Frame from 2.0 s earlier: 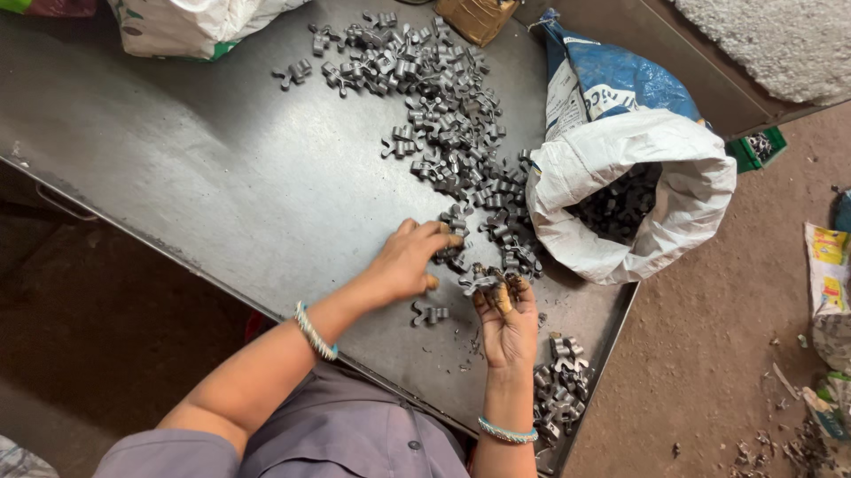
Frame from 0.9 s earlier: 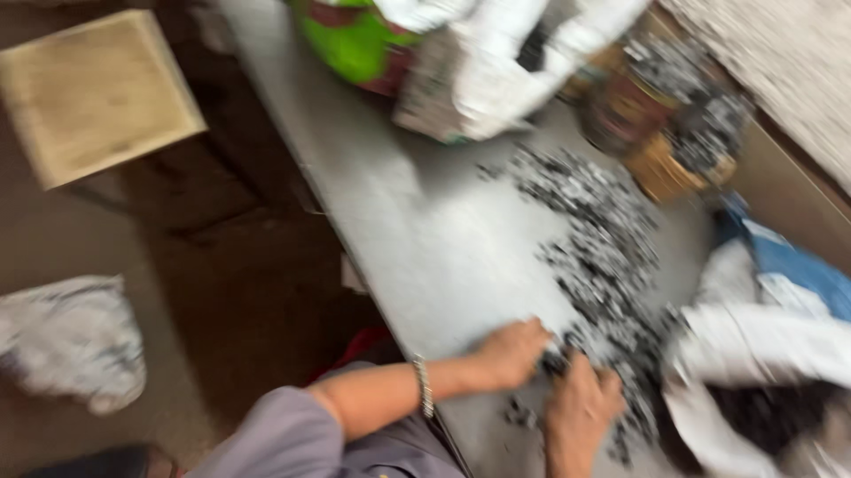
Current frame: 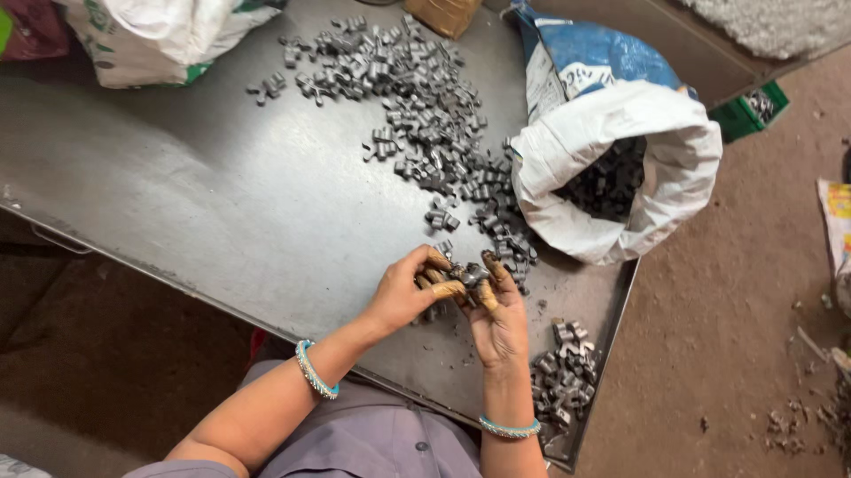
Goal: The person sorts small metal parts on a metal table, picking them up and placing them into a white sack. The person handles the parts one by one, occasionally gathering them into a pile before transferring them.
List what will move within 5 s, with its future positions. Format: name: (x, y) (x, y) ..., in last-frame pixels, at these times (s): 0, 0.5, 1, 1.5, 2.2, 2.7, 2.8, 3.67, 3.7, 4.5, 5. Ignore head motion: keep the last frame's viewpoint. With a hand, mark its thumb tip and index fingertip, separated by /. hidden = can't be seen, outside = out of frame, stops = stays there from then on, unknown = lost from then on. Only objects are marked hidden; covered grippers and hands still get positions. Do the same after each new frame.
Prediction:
small grey metal part: (469, 279) (467, 300) (558, 252) hidden hidden hidden hidden hidden hidden hidden hidden
small grey metal part: (444, 251) (444, 251) (451, 266) (478, 278) hidden hidden hidden hidden hidden hidden hidden
small grey metal part: hidden hidden (421, 254) (434, 253) (444, 271) (463, 282) (465, 282) hidden hidden hidden hidden
small grey metal part: hidden hidden hidden hidden hidden hidden hidden (456, 241) (459, 244) (452, 300) (529, 291)
left hand: (455, 289)/(443, 272) (447, 286)/(449, 281) (431, 264)/(425, 251) (426, 275)/(439, 243) (423, 276)/(431, 235) (448, 281)/(454, 238) (450, 282)/(456, 240) (405, 231)/(428, 186) (405, 235)/(428, 191) (434, 285)/(440, 279) (428, 264)/(425, 262)
right hand: (484, 283)/(487, 257) (484, 297)/(483, 285) (539, 253)/(548, 247) (471, 288)/(489, 276) (449, 289)/(464, 256) (473, 294)/(480, 278) (479, 291)/(476, 277) (460, 255)/(476, 240) (463, 259)/(480, 245) (472, 286)/(457, 278) (543, 271)/(528, 269)

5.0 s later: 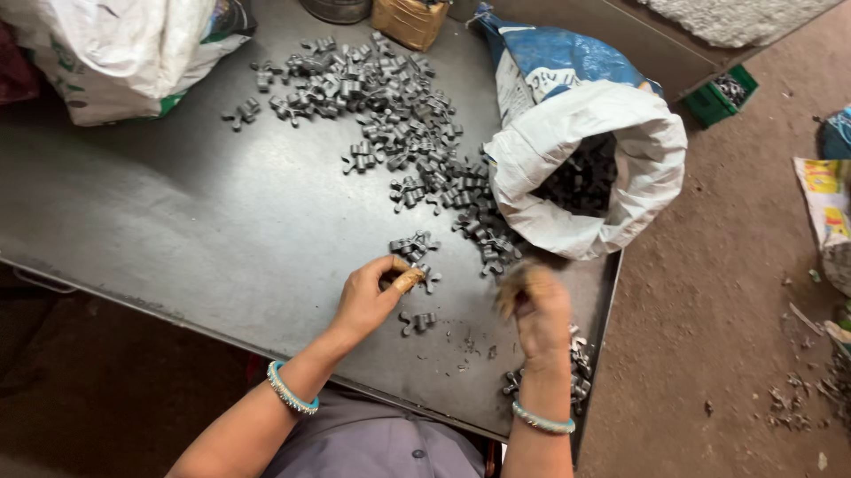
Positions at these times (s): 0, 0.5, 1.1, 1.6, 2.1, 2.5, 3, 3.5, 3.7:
small grey metal part: (416, 323) (416, 323) (416, 323) (416, 323) (450, 312) (481, 291) hidden hidden hidden
small grey metal part: (423, 276) (407, 270) (446, 294) (510, 273) hidden hidden hidden hidden hidden
small grey metal part: (419, 244) (419, 244) (419, 244) (416, 242) (423, 256) (427, 267) (441, 267) (472, 283) (471, 279)
small grey metal part: hidden hidden (397, 243) (401, 245) (410, 263) (412, 283) (408, 291) (429, 287) (430, 286)
left hand: (414, 274)/(411, 272) (399, 257)/(394, 242) (428, 284)/(428, 286) (398, 255)/(403, 227) (407, 278)/(415, 251) (408, 304)/(415, 277) (411, 308)/(405, 285) (420, 305)/(415, 282) (423, 301)/(415, 277)
right hand: (527, 271)/(513, 271) (418, 282)/(415, 267) (466, 297)/(466, 285) (504, 261)/(518, 243) (463, 318)/(470, 301) (488, 299)/(493, 264) (438, 281)/(453, 257) (486, 291)/(495, 271) (488, 290)/(494, 275)

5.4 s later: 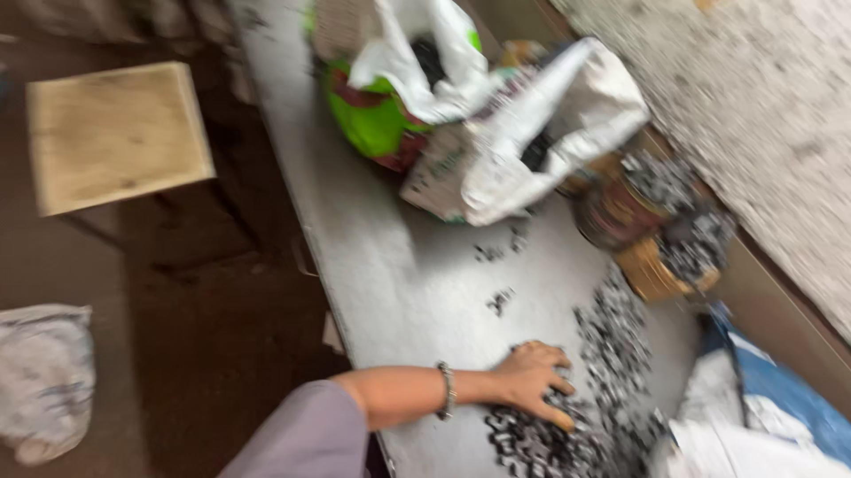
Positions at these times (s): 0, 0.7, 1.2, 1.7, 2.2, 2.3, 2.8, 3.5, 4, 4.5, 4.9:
heap of small metal parts: (539, 432) (526, 434) (536, 434) (533, 446) (525, 442) (525, 440) (566, 443) stops
left hand: (574, 430)/(576, 394) (557, 314)/(550, 279) (527, 442)/(530, 358) outside/(502, 382) (442, 466)/(473, 386) (448, 467)/(470, 392) (473, 475)/(484, 407) outside outside outside outside

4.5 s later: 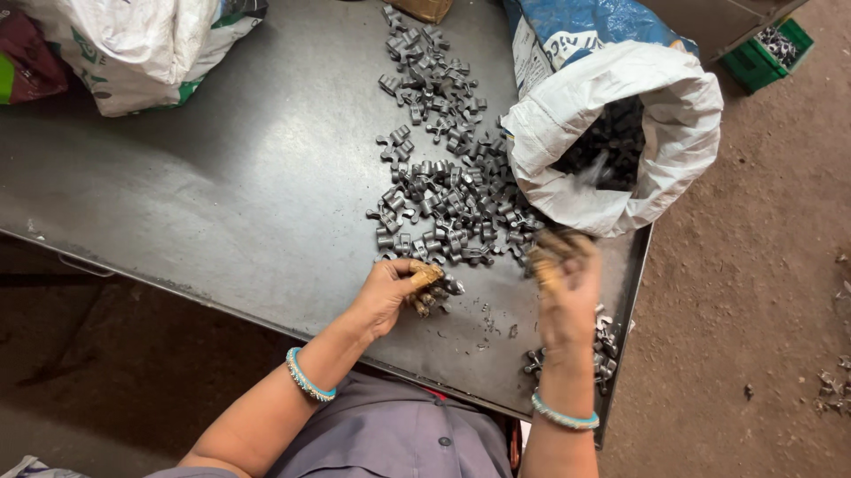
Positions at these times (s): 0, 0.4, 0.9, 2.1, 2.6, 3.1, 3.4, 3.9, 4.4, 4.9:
small grey metal part: (440, 287) (456, 299) hidden hidden hidden hidden hidden hidden hidden hidden
small grey metal part: hidden hidden (433, 295) (446, 291) (446, 288) (462, 293) (459, 299) hidden hidden hidden
small grey metal part: hidden hidden hidden hidden hidden hidden hidden (437, 273) (457, 288) (461, 300)
left hand: (431, 274)/(437, 275) (437, 270)/(449, 288) (426, 313)/(420, 279) (451, 310)/(441, 290) (449, 302)/(441, 268) (450, 300)/(449, 284) (445, 302)/(438, 287) (431, 279)/(416, 257) (439, 284)/(441, 245) (447, 296)/(449, 276)
right hand: (525, 273)/(546, 246) (467, 316)/(475, 296) (489, 267)/(509, 233) (495, 284)/(496, 285) (475, 257)/(492, 239) (487, 297)/(489, 280) (479, 294)/(482, 289) (443, 252)/(461, 230) (466, 299)/(481, 285) (471, 290)/(470, 280)

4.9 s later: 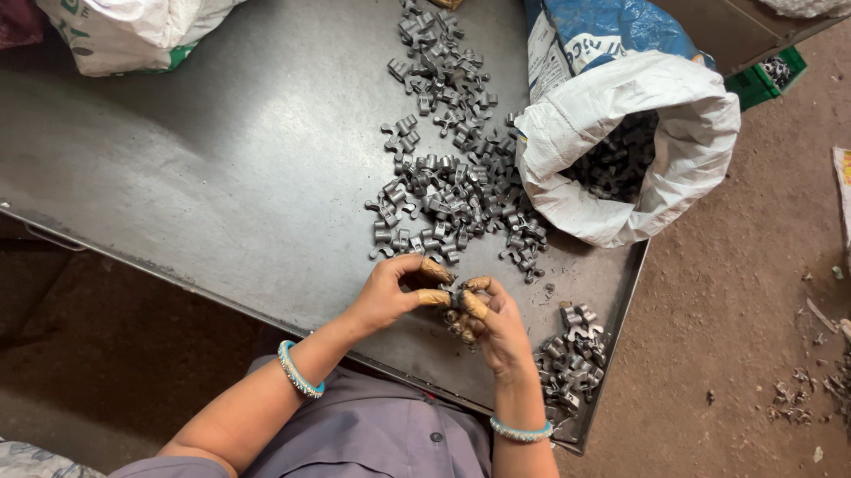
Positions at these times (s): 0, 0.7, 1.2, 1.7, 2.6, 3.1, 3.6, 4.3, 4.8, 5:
small grey metal part: hidden (472, 259) (481, 296) (481, 291) hidden hidden hidden hidden hidden hidden
small grey metal part: hidden (442, 293) (444, 287) (441, 292) (480, 307) (458, 332) hidden hidden hidden hidden
small grey metal part: hidden hidden hidden hidden hidden (455, 291) (456, 288) (496, 288) hidden hidden
small grey metal part: hidden hidden hidden hidden hidden (421, 253) (424, 261) (446, 280) stops
left hand: (444, 297)/(447, 276) (422, 299)/(419, 237) (449, 303)/(447, 259) (440, 316)/(431, 282) (458, 319)/(455, 290) (440, 316)/(434, 284) (421, 296)/(420, 236) (439, 315)/(438, 269) (429, 314)/(421, 293) (425, 309)/(417, 289)
right hand: (467, 291)/(467, 281) (458, 263)/(473, 250) (494, 309)/(495, 285) (494, 291)/(503, 268) (505, 316)/(515, 301) (479, 319)/(484, 313) (452, 307)/(470, 289) (502, 305)/(514, 282) (486, 263)/(504, 243) (438, 285)/(449, 265)

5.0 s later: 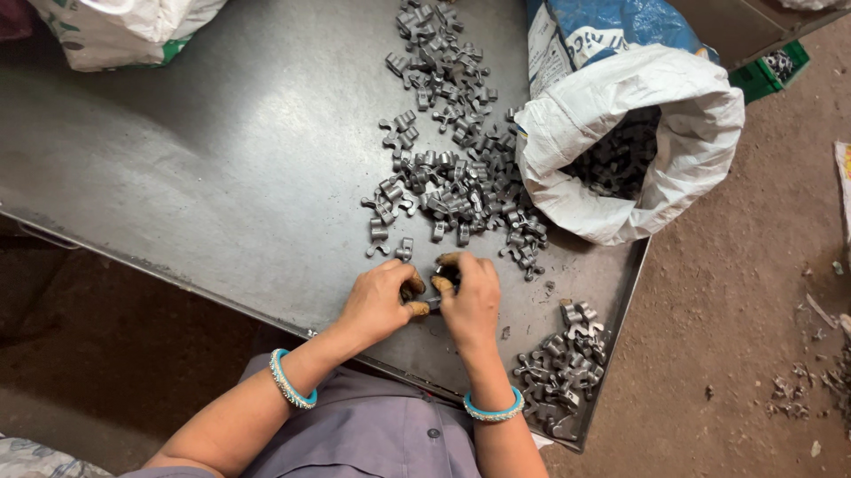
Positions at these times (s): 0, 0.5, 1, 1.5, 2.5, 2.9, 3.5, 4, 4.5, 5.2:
small grey metal part: (445, 275) (461, 291) (454, 291) (595, 183) hidden hidden hidden hidden hidden hidden
small grey metal part: (425, 301) (427, 286) (423, 285) (443, 301) (469, 309) (595, 179) hidden hidden hidden hidden
small grey metal part: hidden hidden hidden (401, 255) (401, 255) (437, 278) (478, 301) (472, 303) (463, 317) hidden
small grey metal part: hidden hidden hidden hidden hidden (430, 295) (438, 298) (447, 298) (449, 285) (470, 291)
left hand: (423, 307)/(416, 287) (441, 299)/(445, 281) (435, 294)/(434, 277) (390, 267)/(375, 201) (451, 318)/(445, 299) (428, 309)/(415, 273) (433, 311)/(434, 281) (451, 283)/(459, 287) (444, 283)/(441, 295) (420, 275)/(436, 223)
right hand: (437, 282)/(448, 263) (482, 301)/(488, 285) (474, 303)/(472, 290) (538, 275)/(562, 256) (483, 314)/(486, 299) (519, 260)/(533, 243) (472, 317)/(487, 293) (486, 323)/(500, 300) (482, 313)/(485, 303) (465, 305)/(480, 288)

